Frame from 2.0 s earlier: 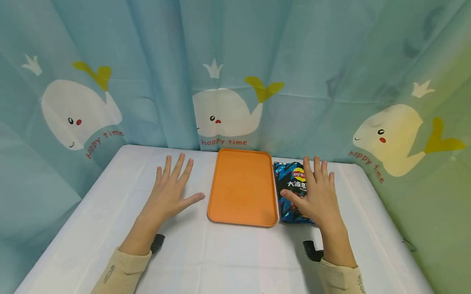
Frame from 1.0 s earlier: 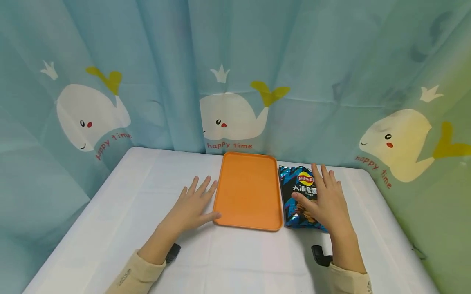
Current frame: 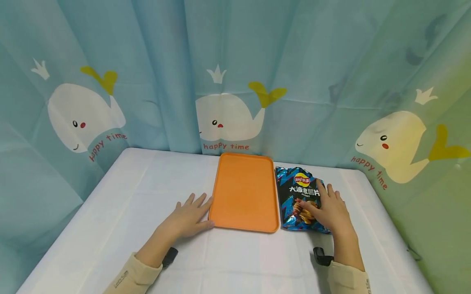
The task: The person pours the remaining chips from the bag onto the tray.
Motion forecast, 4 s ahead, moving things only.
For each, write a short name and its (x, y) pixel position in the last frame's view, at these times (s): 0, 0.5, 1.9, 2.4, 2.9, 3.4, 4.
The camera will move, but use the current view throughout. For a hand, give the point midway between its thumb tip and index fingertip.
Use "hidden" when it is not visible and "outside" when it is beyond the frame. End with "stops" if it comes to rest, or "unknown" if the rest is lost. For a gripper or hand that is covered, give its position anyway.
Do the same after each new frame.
blue Lay's chip bag: (302, 198) (304, 198) (303, 197) (302, 191) (298, 183) (291, 178) (275, 178)
right hand: (309, 192) (312, 193) (327, 187) (330, 178) (327, 171) (321, 167) (296, 158)

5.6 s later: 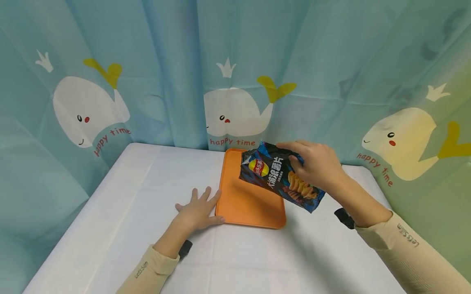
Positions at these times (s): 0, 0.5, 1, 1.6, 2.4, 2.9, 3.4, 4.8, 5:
blue Lay's chip bag: (283, 176) (283, 176) (284, 176) (286, 177) (287, 177) (292, 179) (288, 177) (292, 177) (293, 178)

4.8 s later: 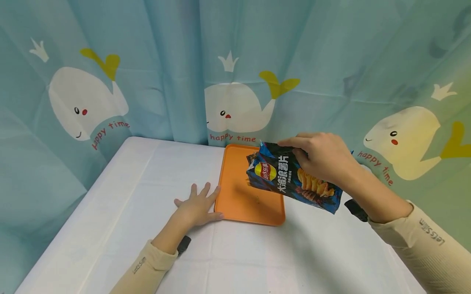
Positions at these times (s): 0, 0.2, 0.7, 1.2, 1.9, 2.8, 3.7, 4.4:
blue Lay's chip bag: (294, 176) (295, 176) (295, 175) (297, 173) (297, 173) (299, 173) (299, 172) (304, 171)
yellow potato chips: hidden hidden (246, 179) (245, 177) (238, 194) stops
right hand: (287, 146) (288, 146) (289, 145) (292, 144) (293, 144) (295, 144) stops

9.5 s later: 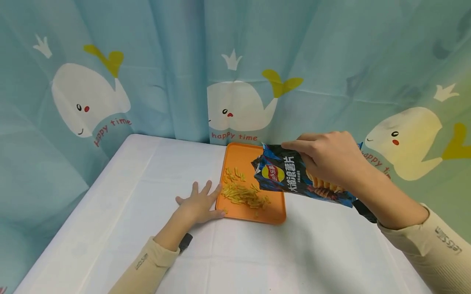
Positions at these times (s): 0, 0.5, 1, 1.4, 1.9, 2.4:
blue Lay's chip bag: (304, 172) (299, 174) (288, 177) (297, 177) (310, 173) (313, 173)
right hand: (293, 146) (293, 147) (317, 151) (333, 163) (345, 165) (346, 169)

